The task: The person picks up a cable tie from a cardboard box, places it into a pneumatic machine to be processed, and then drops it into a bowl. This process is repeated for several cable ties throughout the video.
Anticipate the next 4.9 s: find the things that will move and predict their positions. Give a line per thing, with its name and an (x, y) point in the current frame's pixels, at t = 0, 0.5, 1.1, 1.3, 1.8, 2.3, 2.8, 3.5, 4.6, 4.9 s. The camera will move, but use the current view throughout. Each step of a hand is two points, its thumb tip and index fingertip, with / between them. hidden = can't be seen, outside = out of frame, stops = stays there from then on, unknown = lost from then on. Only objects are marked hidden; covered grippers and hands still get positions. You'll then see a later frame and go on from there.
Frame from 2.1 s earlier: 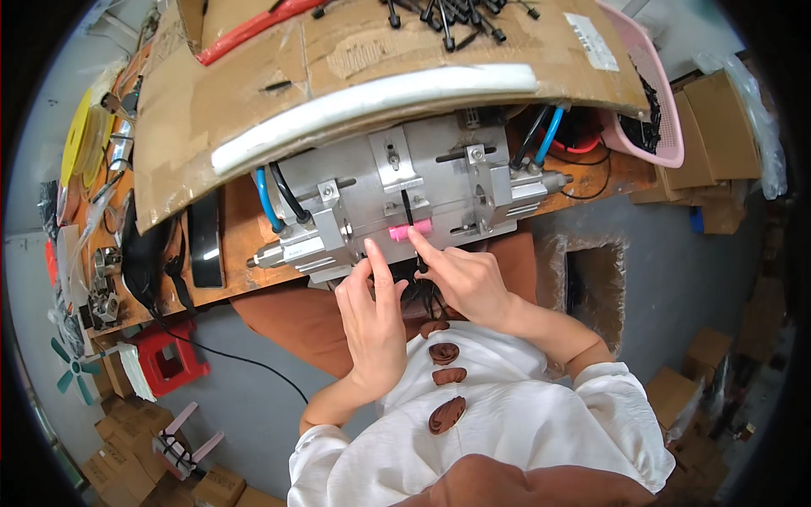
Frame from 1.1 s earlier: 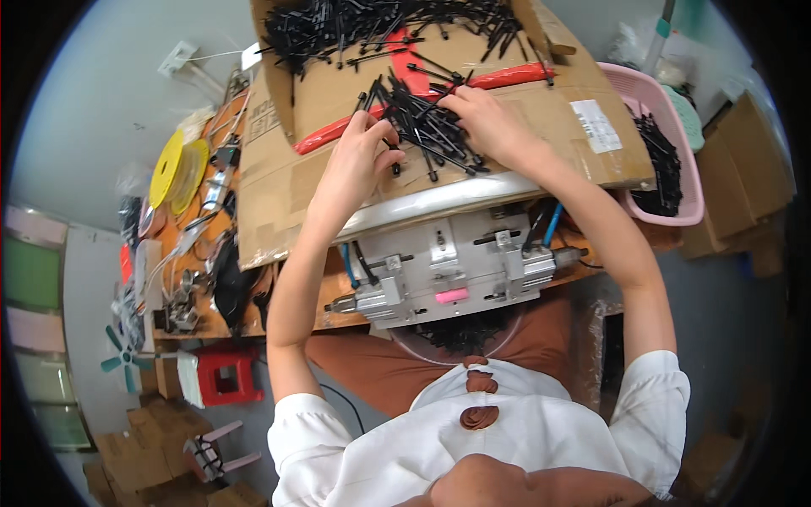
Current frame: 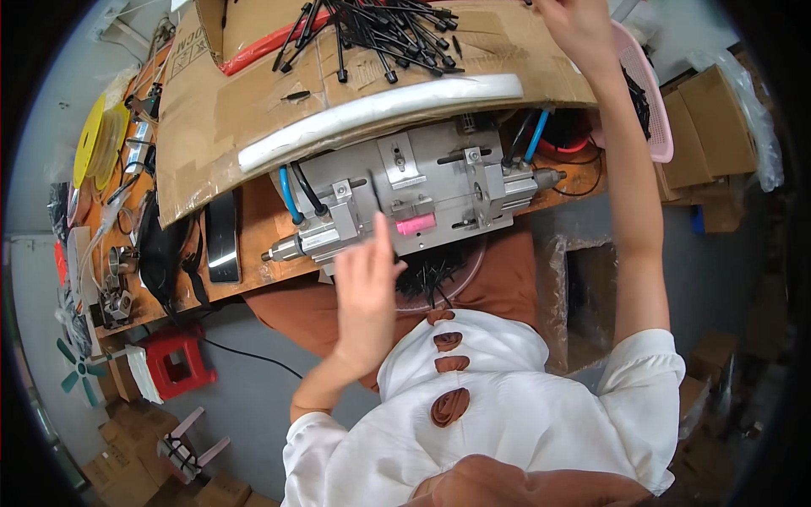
black cable tie: (378, 205) (419, 220) (426, 238) hidden hidden hidden hidden hidden hidden hidden
black cable tie: hidden (592, 56) (459, 209) (422, 224) (419, 219) (417, 223) (417, 223) hidden hidden hidden
black cable tie: (340, 48) (340, 48) (340, 48) (342, 47) (334, 76) (304, 73) (284, 81) (418, 220) hidden hidden
black cable tie: hidden hidden hidden hidden hidden hidden hidden (574, 58) (434, 249) hidden
left hand: (387, 267)/(378, 213) (420, 267)/(422, 223) (396, 215)/(402, 162) (341, 78)/(342, 51) (325, 113)/(332, 94) (286, 116)/(294, 102) (279, 127)/(284, 112) (418, 273)/(421, 223) (368, 190)/(366, 137) (346, 95)/(339, 75)
right hand: outside (619, 80)/(595, 62) (464, 259)/(461, 223) (435, 270)/(425, 231) (437, 258)/(422, 220) (415, 1)/(415, 1) outside (621, 95)/(596, 68) (457, 133)/(450, 108) (465, 52)/(463, 42)

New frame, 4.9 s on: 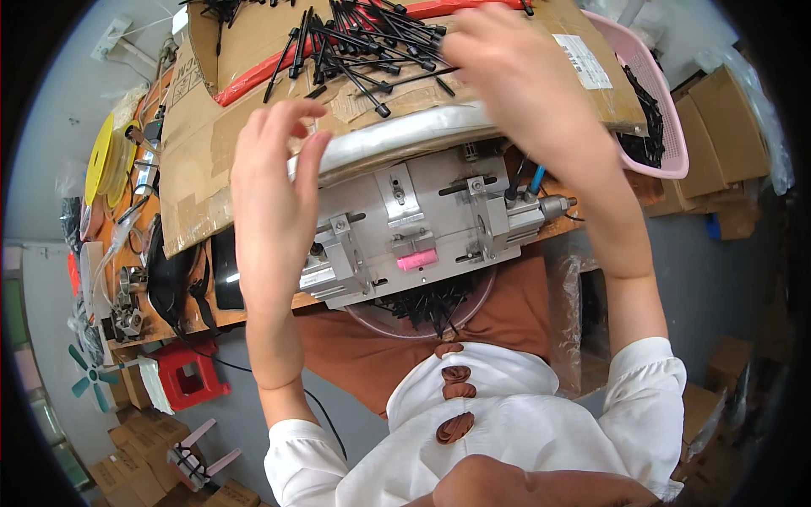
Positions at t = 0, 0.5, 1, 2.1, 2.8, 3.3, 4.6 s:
black cable tie: hidden (334, 121) (416, 249) hidden hidden hidden hidden
black cable tie: hidden (537, 62) (539, 111) (416, 272) hidden hidden hidden
black cable tie: (284, 115) (284, 115) (284, 115) (322, 219) hidden hidden hidden
black cable tie: hidden hidden hidden hidden (459, 191) (417, 255) (416, 263)
left hand: (329, 130)/(321, 110) (351, 191)/(355, 168) (429, 297)/(419, 253) (343, 287)/(330, 235) (398, 285)/(402, 229) (342, 238)/(331, 183) (231, 70)/(247, 67)
right hand: (455, 73)/(451, 62) (554, 103)/(546, 86) (567, 158)/(559, 135) (436, 164)/(430, 124) (473, 263)/(470, 241) (429, 300)/(418, 265) (426, 41)/(418, 27)

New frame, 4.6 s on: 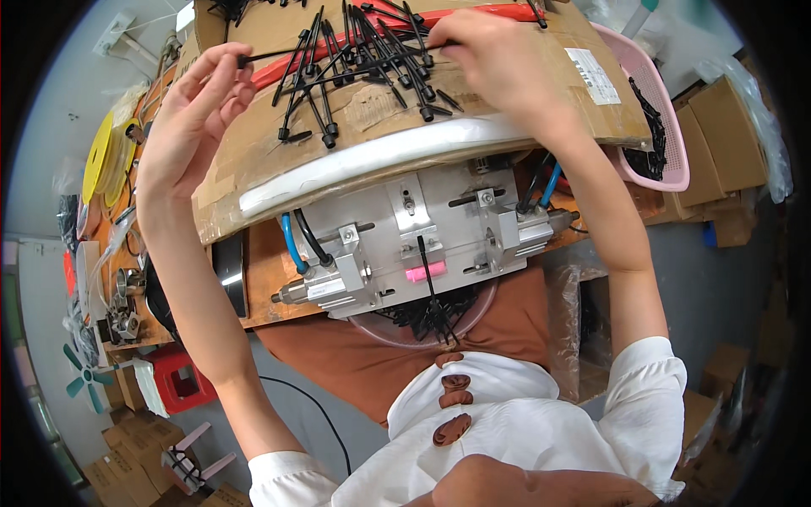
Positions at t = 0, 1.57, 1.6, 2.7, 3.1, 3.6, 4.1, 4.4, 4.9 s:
black cable tie: (424, 49) (425, 263) (424, 264) hidden hidden hidden hidden hidden hidden
black cable tie: hidden hidden hidden hidden (524, 90) (546, 147) (425, 265) (424, 261) (420, 272)
black cable tie: hidden hidden hidden hidden (321, 112) (321, 112) (327, 117) (326, 113) (311, 136)
left hand: (246, 70)/(262, 69) (410, 323)/(399, 276) (409, 321)/(398, 273) (317, 91)/(320, 81) (413, 320)/(416, 273) (423, 315)/(424, 266) (347, 133)/(331, 115) (346, 124)/(334, 112) (320, 168)/(316, 146)
right hand: (441, 51)/(433, 37) (436, 313)/(424, 270) (436, 315)/(422, 270) outside (591, 95)/(553, 88) (535, 228)/(544, 187) (436, 314)/(428, 269) (433, 311)/(424, 265) (467, 189)/(446, 165)

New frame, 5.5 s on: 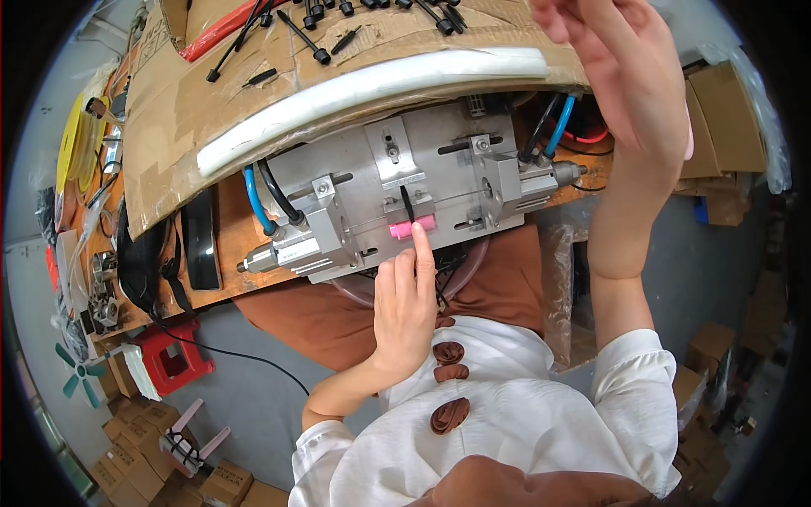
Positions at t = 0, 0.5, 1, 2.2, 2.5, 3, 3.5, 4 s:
black cable tie: hidden (463, 212) (415, 220) hidden hidden hidden hidden hidden
black cable tie: (302, 35) (302, 35) (289, 58) (417, 231) (417, 231) hidden hidden hidden
black cable tie: (233, 46) (233, 46) (233, 46) (238, 48) (239, 49) (414, 216) (423, 237) hidden
black cable tie: hidden hidden hidden hidden hidden hidden (451, 211) (410, 222)
left hand: (419, 275)/(417, 225) (386, 202)/(383, 133) (323, 115)/(312, 82) (213, 75)/(220, 57) (247, 120)/(245, 72) (426, 270)/(420, 224) (406, 189)/(406, 123) (367, 9)/outside
right hand: outside (460, 274)/(464, 220) (428, 275)/(417, 223) (320, 22)/(308, 11) outside outside (459, 273)/(458, 221) (429, 274)/(414, 230)

